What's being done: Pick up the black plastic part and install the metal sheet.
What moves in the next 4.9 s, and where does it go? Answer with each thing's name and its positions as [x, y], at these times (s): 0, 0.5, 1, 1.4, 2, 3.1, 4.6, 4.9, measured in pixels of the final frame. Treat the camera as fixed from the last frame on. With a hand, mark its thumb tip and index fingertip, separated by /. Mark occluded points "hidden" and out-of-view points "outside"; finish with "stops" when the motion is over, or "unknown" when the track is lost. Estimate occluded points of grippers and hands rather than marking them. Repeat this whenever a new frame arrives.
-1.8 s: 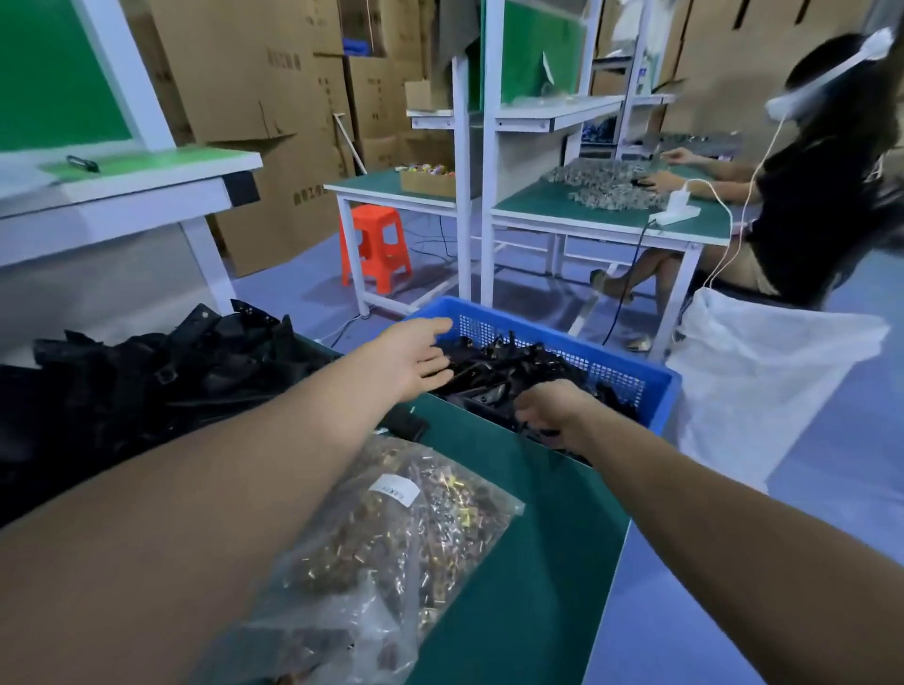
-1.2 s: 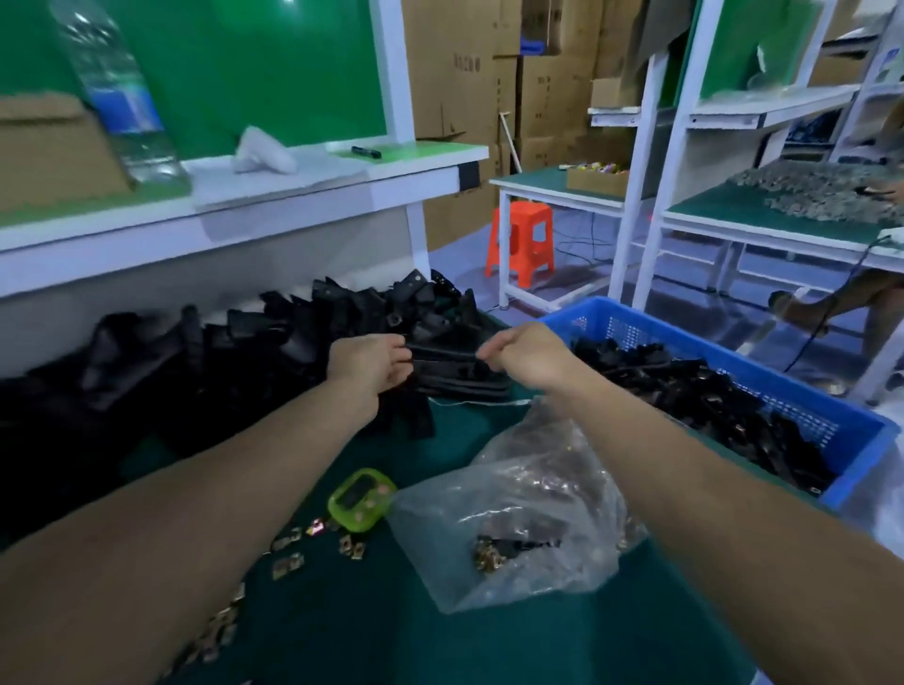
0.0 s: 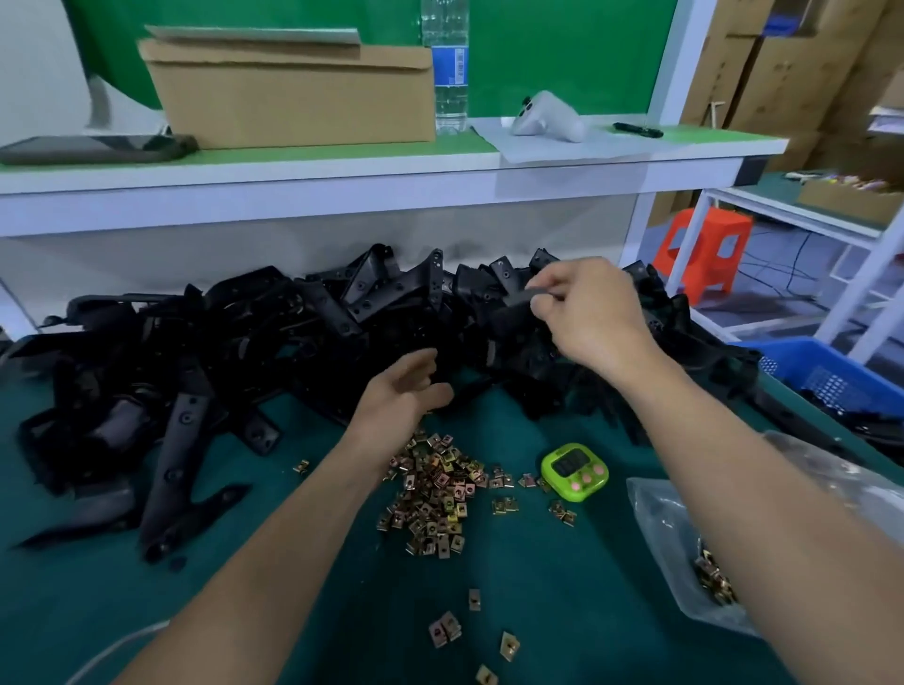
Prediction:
black plastic bracket: [511, 308] [483, 484] [478, 486] [491, 476] [480, 509] [480, 483] [515, 448] [524, 456]
small brass metal clip: hidden hidden hidden hidden [440, 495] hidden [461, 496] [462, 503]
left hand: [449, 388]/[442, 352] [446, 469]/[434, 428] [368, 497]/[384, 464] [398, 499]/[406, 496] [436, 488]/[440, 484] [441, 521]/[451, 504] [457, 492]/[462, 487] [467, 512]/[459, 498]
right hand: [539, 299]/[526, 297] [473, 455]/[467, 450] [496, 492]/[502, 492] [503, 492]/[505, 505] [440, 509]/[443, 518] [473, 501]/[489, 519] [462, 491]/[466, 495] [465, 516]/[463, 497]

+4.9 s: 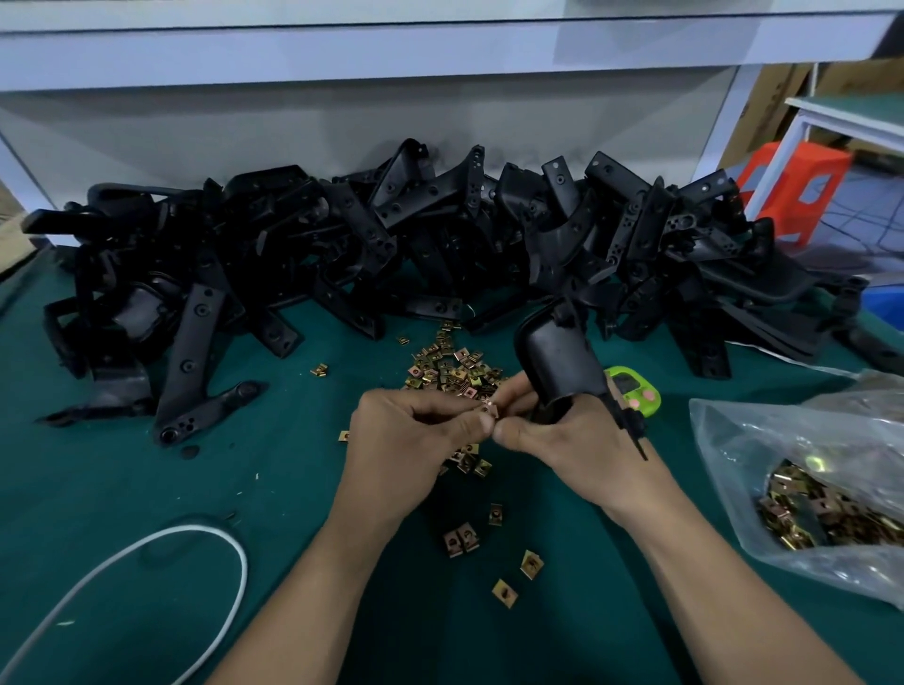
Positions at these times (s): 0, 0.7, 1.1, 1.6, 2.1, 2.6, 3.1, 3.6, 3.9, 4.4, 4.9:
black plastic bracket: [568, 362] [570, 373] [580, 359] [585, 350] [553, 406] [563, 355] [560, 364] [569, 364] [556, 416] [541, 415] [539, 417]
small brass metal clip: [490, 408] [496, 454] [502, 424] [440, 376] [466, 399] [481, 410] [479, 418] [482, 413] [466, 401] [483, 406] [490, 405]
left hand: [495, 418]/[488, 404] [501, 452]/[492, 451] [502, 421]/[497, 416] [449, 384]/[439, 374] [476, 409]/[465, 394] [474, 427]/[475, 428] [480, 431]/[477, 444] [485, 430]/[478, 424] [464, 406]/[473, 412] [478, 404]/[483, 422] [486, 406]/[493, 422]
right hand: [493, 421]/[492, 404] [504, 469]/[510, 448] [499, 431]/[521, 417] [510, 413]/[535, 430] [581, 413]/[571, 400] [498, 402]/[492, 398] [486, 417]/[486, 419] [494, 407]/[505, 411] [565, 431]/[554, 412] [590, 416]/[563, 401] [591, 425]/[560, 409]

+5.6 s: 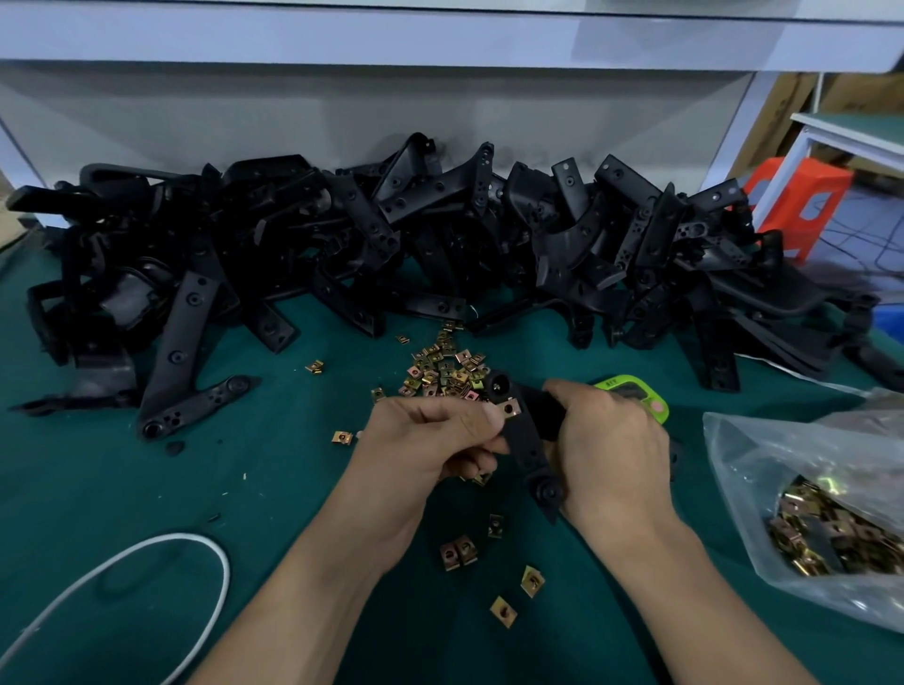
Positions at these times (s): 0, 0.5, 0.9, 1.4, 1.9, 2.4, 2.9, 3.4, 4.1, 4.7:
black plastic bracket: [531, 432] [542, 421] [551, 415] [546, 418] [545, 414] [539, 421] [540, 421] [530, 429] [520, 431] [501, 440]
small brass metal clip: [508, 408] [487, 402] hidden hidden hidden hidden hidden hidden hidden hidden
small brass metal clip: hidden hidden hidden hidden [473, 375] [509, 404] [502, 397] [492, 409] [485, 410] hidden
left hand: [505, 413]/[511, 428] [487, 406]/[490, 411] [415, 405]/[420, 364] [475, 435]/[487, 423] [464, 383]/[469, 368] [512, 403]/[506, 383] [503, 405]/[502, 394] [498, 419]/[490, 414] [491, 420]/[484, 408] [481, 423]/[473, 435]
right hand: [582, 438]/[553, 415] [574, 439]/[553, 415] [566, 436]/[553, 414] [560, 437]/[549, 420] [565, 436]/[549, 416] [568, 443]/[558, 424] [583, 438]/[563, 422] [600, 449]/[574, 434] [587, 468]/[566, 444] [542, 485]/[540, 459]

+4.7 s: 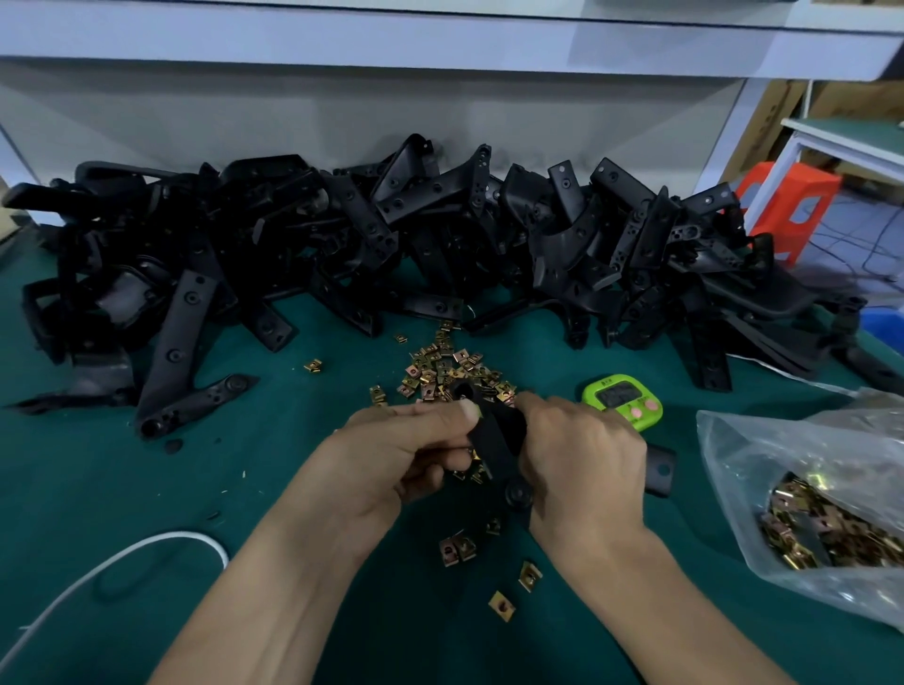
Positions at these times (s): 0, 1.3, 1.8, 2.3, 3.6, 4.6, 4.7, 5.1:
black plastic bracket: [499, 438] [527, 411] [529, 411] [532, 409] [535, 420] stops
small brass metal clip: hidden [513, 381] [514, 380] [519, 379] [513, 400] [526, 394] stops
small brass metal clip: hidden hidden [463, 446] [489, 406] [514, 455] [520, 444] stops
left hand: [480, 421]/[472, 433] [446, 454]/[446, 449] [486, 452]/[484, 441] [481, 412]/[487, 383] [504, 459]/[509, 464] [514, 449]/[520, 446] stops
right hand: [539, 483]/[537, 457] [519, 416]/[543, 411] [523, 417]/[539, 413] [531, 416]/[547, 414] [581, 425]/[575, 427] [587, 418]/[590, 418] [588, 418]/[586, 418] [591, 419]/[575, 411]

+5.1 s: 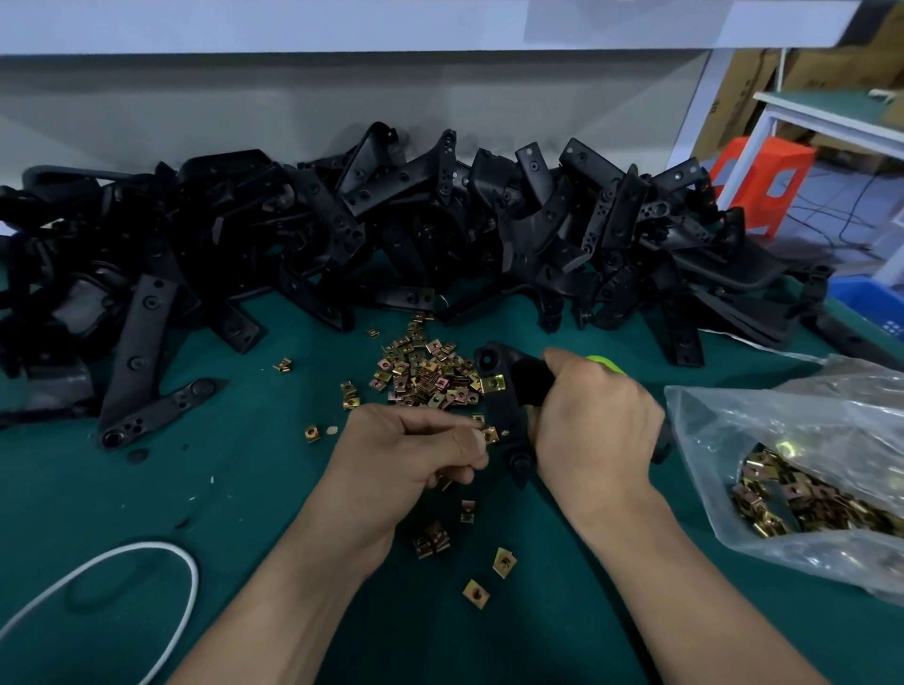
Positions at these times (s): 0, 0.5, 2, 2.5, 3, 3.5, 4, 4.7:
black plastic bracket: [511, 400] [511, 397] [508, 398] [487, 406] [499, 414] [456, 332] outside hidden
small brass metal clip: [493, 383] [494, 377] [490, 373] [466, 387] [481, 400] [421, 289] outside hidden
small brass metal clip: [489, 435] [495, 428] [502, 427] [480, 440] [492, 451] [402, 340] outside hidden
left hand: [482, 440]/[486, 435] [491, 431]/[493, 438] [493, 430]/[509, 423] [455, 390]/[471, 395] [465, 391]/[487, 399] [391, 330]/[403, 298] outside outside
right hand: [564, 402]/[547, 394] [563, 404]/[538, 383] [523, 434]/[522, 397] [553, 417]/[532, 410] [548, 420]/[534, 421] [465, 419]/[473, 290] outside outside

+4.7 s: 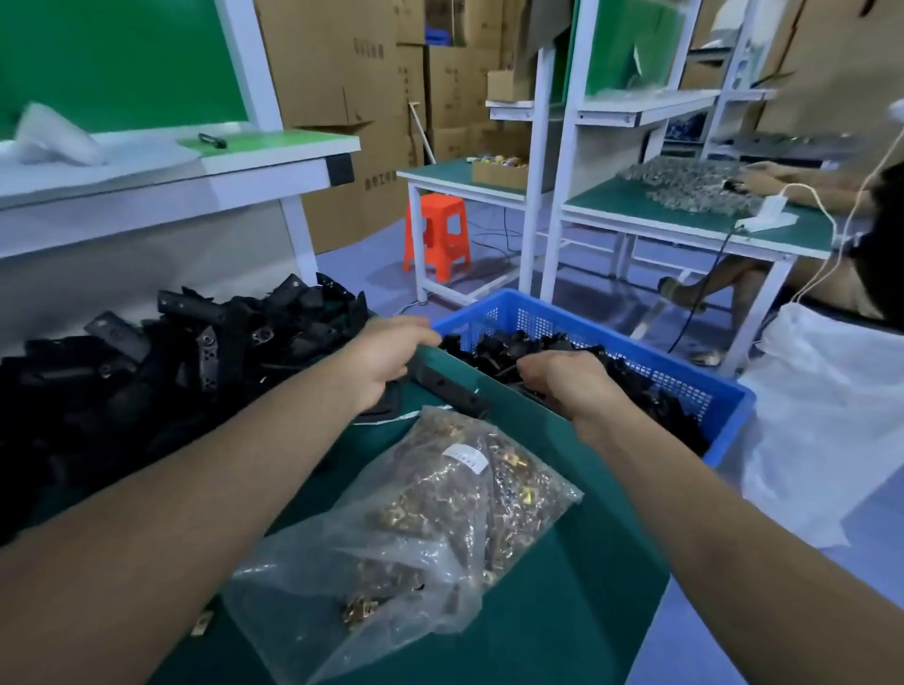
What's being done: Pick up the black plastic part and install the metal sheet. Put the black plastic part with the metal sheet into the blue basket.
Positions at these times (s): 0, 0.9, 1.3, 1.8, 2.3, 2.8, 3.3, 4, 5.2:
black plastic bracket: hidden hidden hidden outside outside outside [45, 651] outside outside
left hand: [436, 334]/[432, 321] outside outside outside outside outside outside outside outside
right hand: [524, 372]/[520, 379] [3, 533]/[28, 454] [74, 519]/[74, 518] outside [72, 616]/[4, 625] outside [106, 650]/[44, 663] [111, 675]/[45, 671] outside

